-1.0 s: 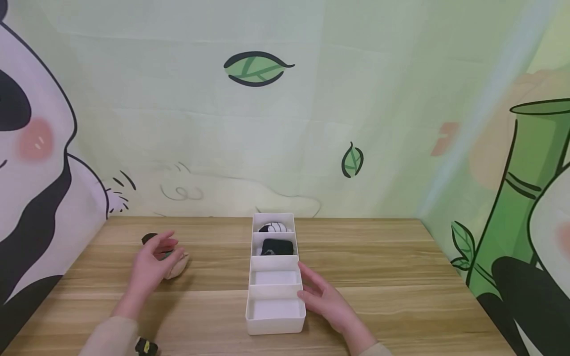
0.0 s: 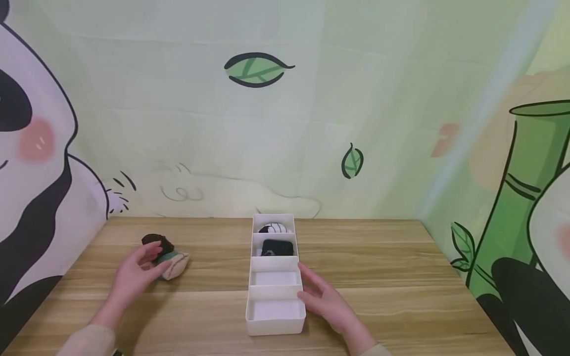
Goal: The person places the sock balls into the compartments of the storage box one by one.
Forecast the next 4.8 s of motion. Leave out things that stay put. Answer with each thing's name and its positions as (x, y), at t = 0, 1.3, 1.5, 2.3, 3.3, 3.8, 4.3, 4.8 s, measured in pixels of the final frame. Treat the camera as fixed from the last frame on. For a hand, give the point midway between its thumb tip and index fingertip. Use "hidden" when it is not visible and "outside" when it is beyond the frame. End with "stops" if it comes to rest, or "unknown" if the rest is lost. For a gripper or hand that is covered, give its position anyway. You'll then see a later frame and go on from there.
teal and beige sock ball: (172, 265) (171, 264) (171, 264) (172, 266) (187, 271) (199, 271) (210, 266) (221, 263)
left hand: (173, 245) (180, 255) (180, 255) (182, 257) (195, 261) (206, 260) (216, 257) (226, 255)

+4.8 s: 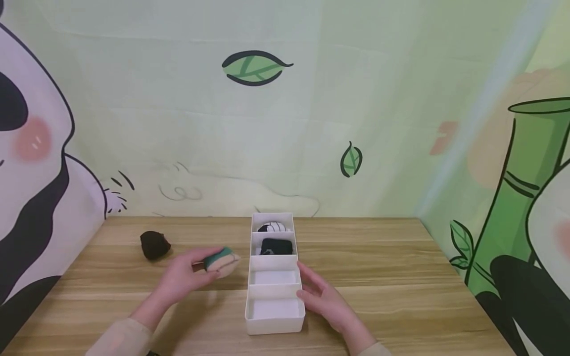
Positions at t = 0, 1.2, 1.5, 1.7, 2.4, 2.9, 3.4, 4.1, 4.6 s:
teal and beige sock ball: (220, 262) (256, 252) (266, 255) (270, 258) (275, 264) (277, 267) (274, 271) (268, 273) (268, 273)
left hand: (225, 254) (256, 247) (266, 251) (270, 254) (276, 258) (277, 260) (277, 262) (274, 256) (260, 242)

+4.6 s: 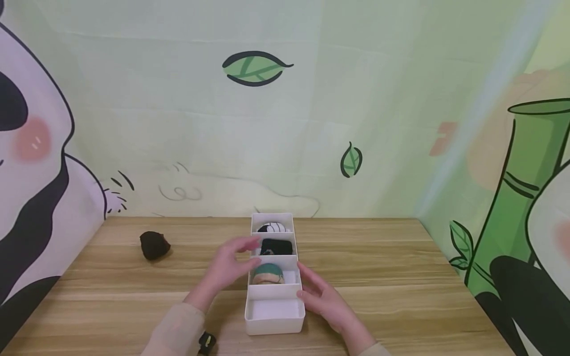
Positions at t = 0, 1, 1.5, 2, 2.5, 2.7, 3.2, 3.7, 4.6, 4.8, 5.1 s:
left hand: (260, 243) (233, 231) (222, 229) (204, 224) (183, 221) (177, 222) (166, 226) (162, 230) (167, 235) stops

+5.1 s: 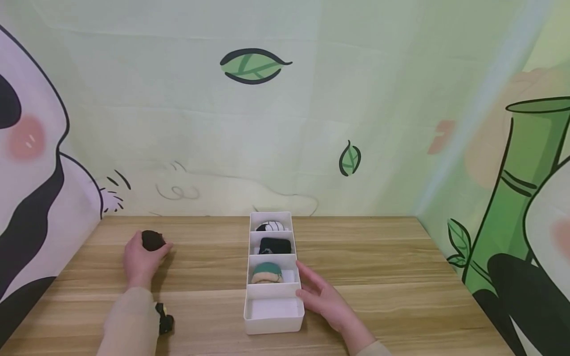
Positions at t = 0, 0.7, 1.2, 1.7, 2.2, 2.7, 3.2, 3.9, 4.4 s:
black sock ball with orange trim: (152, 243) (153, 242) (157, 241) (167, 240) (186, 235) (200, 229) (214, 227) (235, 236) (250, 250)
left hand: (166, 236) (162, 236) (163, 237) (173, 236) (191, 231) (205, 224) (216, 223) (236, 232) (248, 246)

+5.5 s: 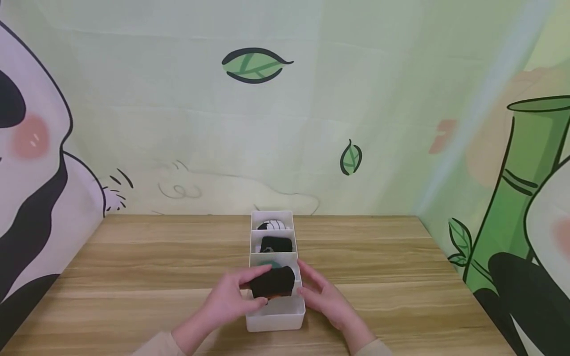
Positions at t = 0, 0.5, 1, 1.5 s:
black sock ball with orange trim: (272, 283) (275, 291) (275, 295) (276, 296)

